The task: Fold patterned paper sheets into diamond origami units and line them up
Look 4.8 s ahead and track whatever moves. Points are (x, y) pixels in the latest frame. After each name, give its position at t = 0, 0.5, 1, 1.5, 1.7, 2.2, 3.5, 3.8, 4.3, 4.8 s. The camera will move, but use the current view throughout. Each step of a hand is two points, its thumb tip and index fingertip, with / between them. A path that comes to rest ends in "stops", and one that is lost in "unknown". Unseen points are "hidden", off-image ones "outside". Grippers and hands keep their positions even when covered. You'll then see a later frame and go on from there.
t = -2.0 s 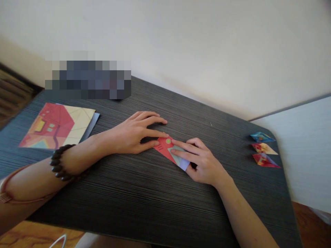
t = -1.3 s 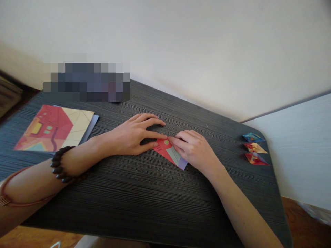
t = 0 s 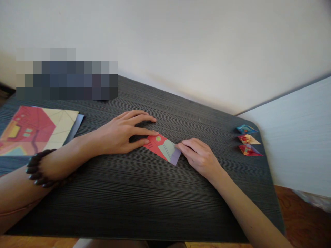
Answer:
folded red, green and lilac patterned paper: (163, 148) (164, 148) (163, 143) (159, 145) (157, 147) (159, 147) (162, 142) (162, 141) (162, 144) (159, 145)
left hand: (147, 141)/(158, 135) (147, 142)/(158, 134) (151, 148)/(155, 136) (151, 142)/(157, 135) (151, 137)/(153, 140) (146, 137)/(148, 140) (154, 147)/(164, 141) (154, 147)/(164, 140) (153, 146)/(165, 140) (146, 143)/(163, 139)
right hand: (184, 149)/(176, 148) (188, 153)/(179, 151) (181, 145)/(179, 138) (165, 142)/(168, 140) (165, 142)/(166, 143) (168, 143)/(169, 143) (174, 142)/(179, 127) (172, 141)/(176, 130) (173, 142)/(173, 141) (173, 149)/(164, 140)

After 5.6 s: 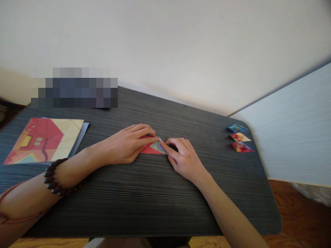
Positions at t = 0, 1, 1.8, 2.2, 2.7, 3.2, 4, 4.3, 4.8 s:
left hand: (145, 144)/(160, 141) (145, 145)/(161, 140) (144, 146)/(160, 140) (154, 148)/(161, 140) (154, 148)/(162, 139) (157, 148)/(162, 140) stops
right hand: (169, 152)/(159, 144) (169, 153)/(159, 145) (169, 153)/(160, 145) (166, 147)/(164, 145) (166, 148)/(162, 145) (165, 148)/(163, 146) (168, 149)/(163, 146) (168, 149)/(164, 147) (169, 151)/(167, 150)

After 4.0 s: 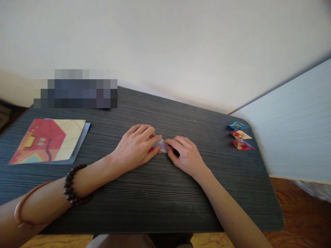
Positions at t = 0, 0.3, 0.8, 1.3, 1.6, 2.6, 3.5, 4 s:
folded red, green and lilac patterned paper: (159, 146) (159, 146) (159, 146) (160, 145) (160, 145) (157, 149) (156, 162) (151, 161)
left hand: (159, 146)/(162, 138) (160, 146)/(162, 138) (160, 146)/(162, 138) (159, 146)/(162, 138) (160, 146)/(162, 138) (159, 146)/(159, 146) (152, 148)/(150, 153) (155, 149)/(155, 154)
right hand: (170, 147)/(165, 145) (169, 147)/(165, 146) (171, 150)/(168, 149) (174, 152)/(171, 152) (175, 153)/(172, 153) (167, 149)/(166, 152) (172, 155)/(172, 161) (167, 155)/(168, 160)

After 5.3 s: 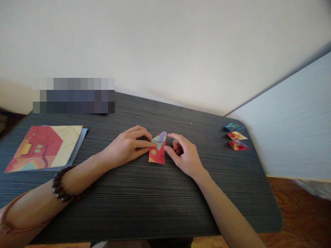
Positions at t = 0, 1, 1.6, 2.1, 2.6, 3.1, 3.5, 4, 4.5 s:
folded red, green and lilac patterned paper: (158, 148) (159, 137) stops
right hand: (167, 148)/(166, 137) (165, 151)/(161, 149) (166, 143)/(167, 145) (172, 146)/(170, 147) (168, 142)/(169, 143) (166, 143)/(169, 144) (166, 143)/(168, 143) (168, 146)/(168, 141) (175, 146)/(170, 140)

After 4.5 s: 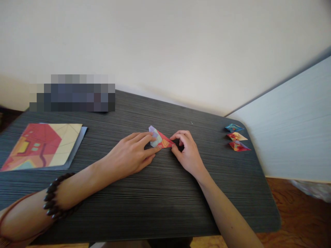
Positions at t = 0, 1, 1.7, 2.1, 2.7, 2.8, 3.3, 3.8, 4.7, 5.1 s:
folded red, green and lilac patterned paper: (160, 139) (160, 139) (160, 139) (160, 139) (159, 139) (160, 139) (160, 142) (160, 142) (158, 145) (157, 147)
left hand: (153, 154)/(162, 147) (153, 154)/(163, 147) (151, 155)/(162, 149) (153, 155)/(160, 149) (153, 155)/(160, 148) (153, 155)/(160, 149) (153, 157)/(163, 152) (154, 158)/(164, 151) (153, 145)/(155, 140) (152, 142)/(153, 143)
right hand: (176, 145)/(171, 140) (176, 145)/(172, 137) (173, 145)/(170, 137) (168, 146)/(170, 137) (167, 145)/(170, 136) (169, 145)/(170, 136) (177, 145)/(172, 136) (170, 145)/(169, 137) (164, 147)/(163, 139) (163, 148)/(161, 140)

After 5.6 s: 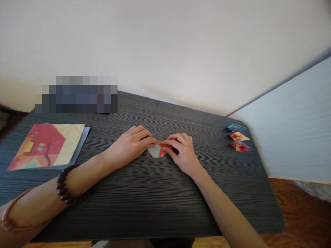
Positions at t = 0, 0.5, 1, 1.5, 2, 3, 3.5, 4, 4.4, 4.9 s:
left hand: (153, 145)/(157, 143) (150, 151)/(156, 148) (153, 153)/(156, 148) (153, 152)/(155, 150) (151, 153)/(154, 150) (156, 146)/(155, 145) (155, 143)/(154, 140) (148, 142)/(150, 139) (146, 142)/(147, 140) (139, 140)/(147, 138)
right hand: (163, 148)/(161, 143) (166, 151)/(161, 147) (165, 145)/(162, 144) (170, 144)/(167, 139) (178, 144)/(172, 139) (163, 145)/(165, 146) stops

